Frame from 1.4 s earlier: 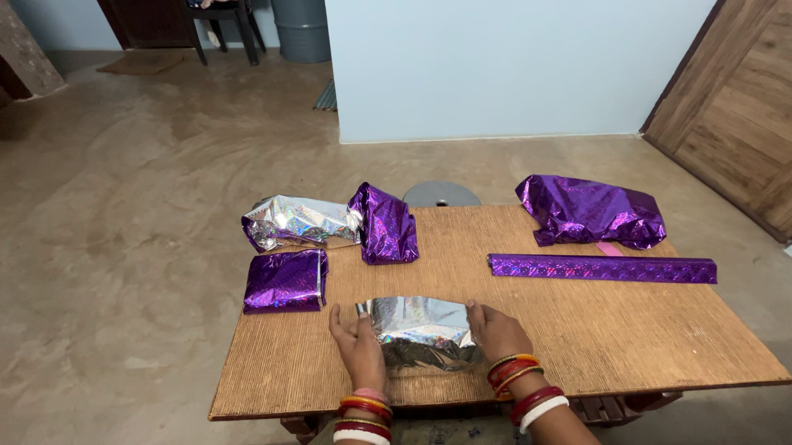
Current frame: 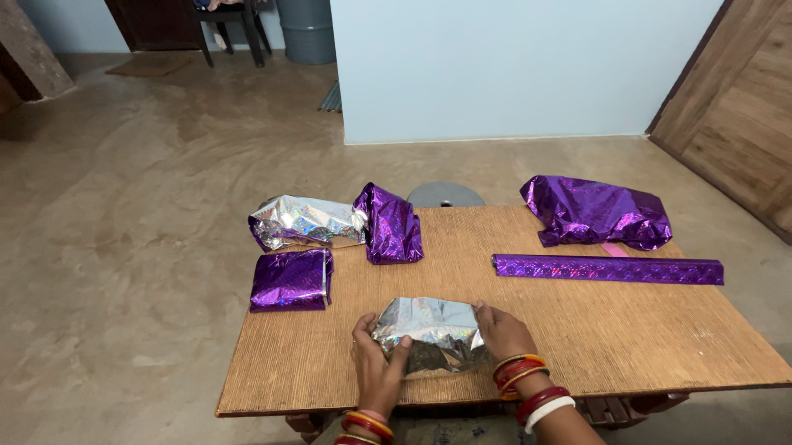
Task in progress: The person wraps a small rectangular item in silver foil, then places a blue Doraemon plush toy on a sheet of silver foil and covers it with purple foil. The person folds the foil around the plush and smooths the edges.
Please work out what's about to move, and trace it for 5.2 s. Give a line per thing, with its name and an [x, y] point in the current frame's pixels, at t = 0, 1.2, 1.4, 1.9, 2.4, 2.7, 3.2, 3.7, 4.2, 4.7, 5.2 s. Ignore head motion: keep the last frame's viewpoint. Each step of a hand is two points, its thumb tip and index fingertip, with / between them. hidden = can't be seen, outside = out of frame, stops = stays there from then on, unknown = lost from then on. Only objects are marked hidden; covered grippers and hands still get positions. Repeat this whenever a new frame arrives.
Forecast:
left hand: [406, 336]/[371, 316] [380, 314]/[355, 314] [381, 313]/[358, 314] [385, 311]/[363, 315] [384, 310]/[362, 313] [383, 309]/[360, 312] [382, 310]/[360, 313] [380, 306]/[362, 322] [385, 310]/[369, 330] [387, 312]/[374, 334] [385, 314]/[375, 335]
right hand: [479, 303]/[481, 316] [478, 314]/[463, 326] [459, 304]/[470, 333] [461, 304]/[474, 314] [453, 303]/[471, 313] [452, 299]/[470, 304] [464, 295]/[469, 306] [467, 297]/[472, 311] stops

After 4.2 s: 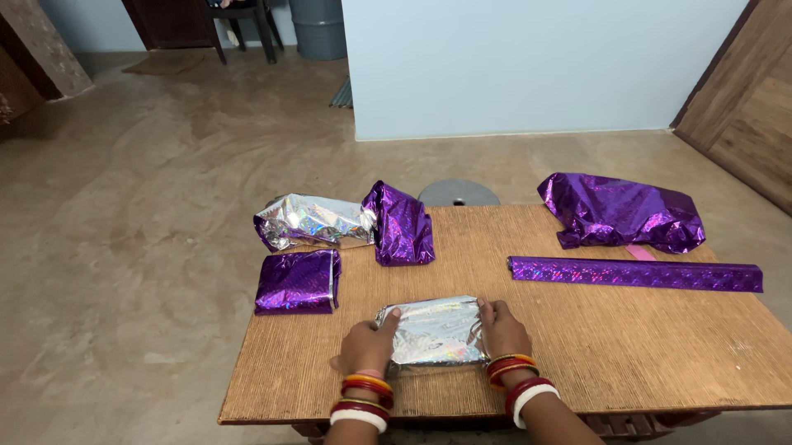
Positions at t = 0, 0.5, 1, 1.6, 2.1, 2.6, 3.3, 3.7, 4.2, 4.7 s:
left hand: [396, 314]/[379, 334] [398, 315]/[384, 337] [396, 317]/[386, 339] [383, 317]/[381, 340] [403, 379]/[378, 334] [396, 379]/[379, 338] [396, 379]/[374, 334] [393, 372]/[369, 321] [397, 344]/[350, 302] [407, 363]/[377, 300]
right hand: [482, 301]/[489, 312] [486, 302]/[487, 321] [485, 303]/[489, 317] [485, 318]/[483, 310] [475, 383]/[487, 305] [465, 372]/[474, 309] [466, 375]/[474, 315] [465, 375]/[476, 317] [467, 368]/[482, 311] [477, 352]/[484, 317]

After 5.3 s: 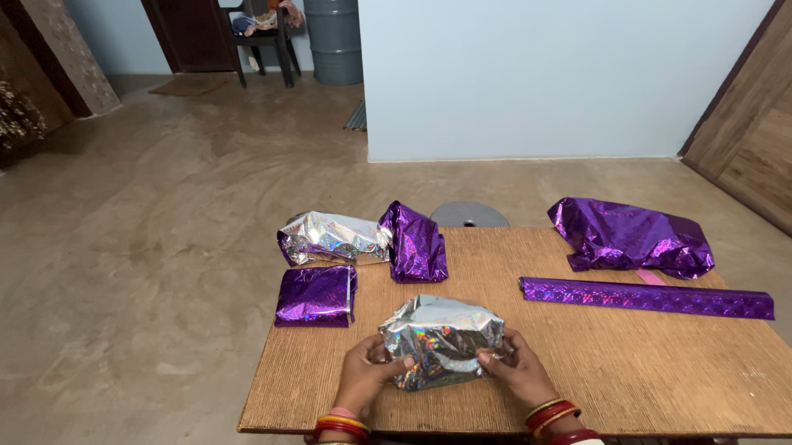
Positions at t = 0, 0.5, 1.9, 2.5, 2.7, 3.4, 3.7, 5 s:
silver foil-wrapped rectangular package: [442, 341] [331, 300] [302, 286] [321, 281] [321, 281] [324, 288] [335, 285] [474, 296]
left hand: [409, 361]/[395, 336] [294, 293]/[286, 310] [238, 302]/[240, 305] [369, 324]/[359, 314] [346, 328]/[334, 321] [261, 294]/[245, 295] [291, 303]/[277, 297] [395, 313]/[401, 306]
right hand: [485, 356]/[491, 331] [380, 315]/[381, 297] [364, 306]/[386, 287] [419, 351]/[425, 318] [421, 357]/[426, 327] [378, 326]/[384, 308] [365, 319]/[371, 300] [545, 324]/[561, 282]

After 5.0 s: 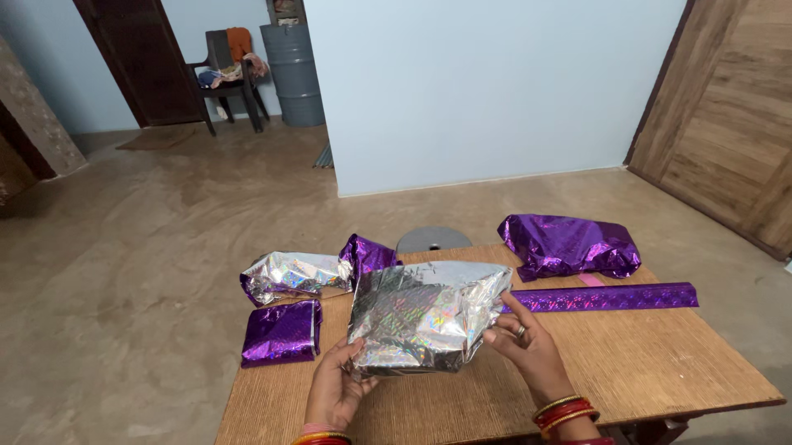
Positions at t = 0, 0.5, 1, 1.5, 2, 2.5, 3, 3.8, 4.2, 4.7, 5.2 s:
silver foil-wrapped rectangular package: [424, 318] [427, 330] [427, 332] [427, 335] [427, 351] [429, 374] [427, 376] [424, 377] [421, 376] [424, 373] [431, 370]
left hand: [354, 342]/[361, 334] [348, 344]/[345, 344] [348, 345]/[347, 344] [346, 338]/[352, 341] [354, 359]/[361, 363] [364, 367]/[362, 377] [366, 377]/[344, 382] [371, 377]/[345, 385] [342, 361]/[358, 383] [350, 369]/[371, 374] [357, 374]/[375, 366]
right hand: [489, 337]/[503, 296] [508, 328]/[511, 304] [497, 344]/[505, 302] [487, 362]/[522, 287] [492, 374]/[504, 308] [489, 399]/[487, 334] [495, 407]/[493, 367] [414, 380]/[418, 346] [387, 413]/[395, 371] [401, 434]/[400, 360] [421, 412]/[420, 353]

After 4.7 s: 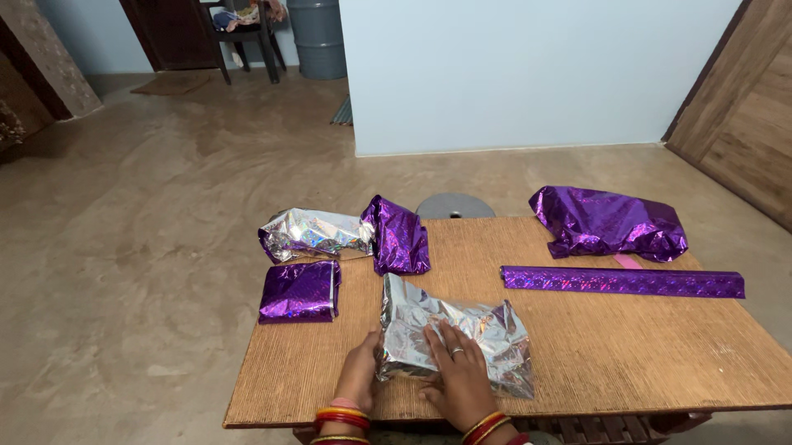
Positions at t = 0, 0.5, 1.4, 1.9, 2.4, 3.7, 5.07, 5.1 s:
left hand: [372, 330]/[393, 336] [381, 336]/[398, 329] [380, 350]/[386, 337] [329, 325]/[341, 333] [366, 347]/[360, 364] [341, 378]/[328, 355] [395, 384]/[363, 340] [396, 386]/[363, 343]
right hand: [424, 398]/[428, 325] [445, 378]/[449, 320] [447, 369]/[453, 315] [447, 370]/[450, 315] [447, 378]/[443, 319] [445, 390]/[430, 330] [446, 381]/[438, 328] [446, 381]/[438, 328]

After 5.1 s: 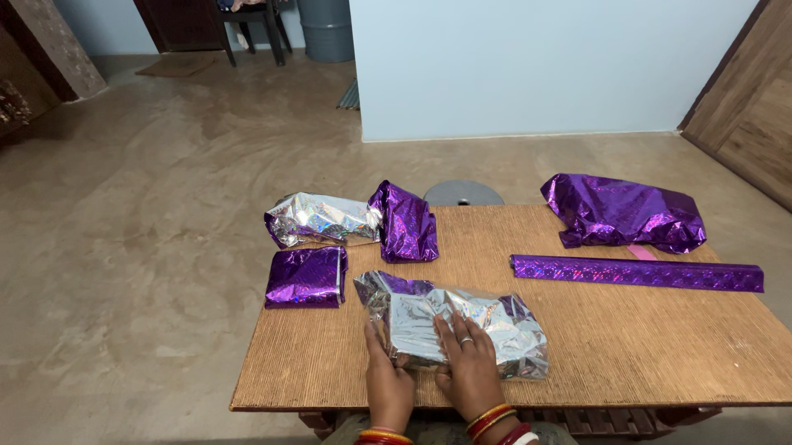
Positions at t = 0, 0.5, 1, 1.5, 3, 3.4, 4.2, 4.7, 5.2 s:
left hand: [397, 372]/[364, 328] [394, 355]/[386, 326] [365, 365]/[395, 346] [394, 368]/[409, 412] [433, 350]/[426, 311] [439, 345]/[427, 309] stops
right hand: [448, 368]/[442, 315] [446, 369]/[442, 316] [439, 364]/[425, 322] [442, 370]/[424, 321] [438, 336]/[449, 310] [446, 337]/[458, 305] [536, 353]/[550, 372] [517, 347]/[530, 339] [510, 346]/[507, 353]

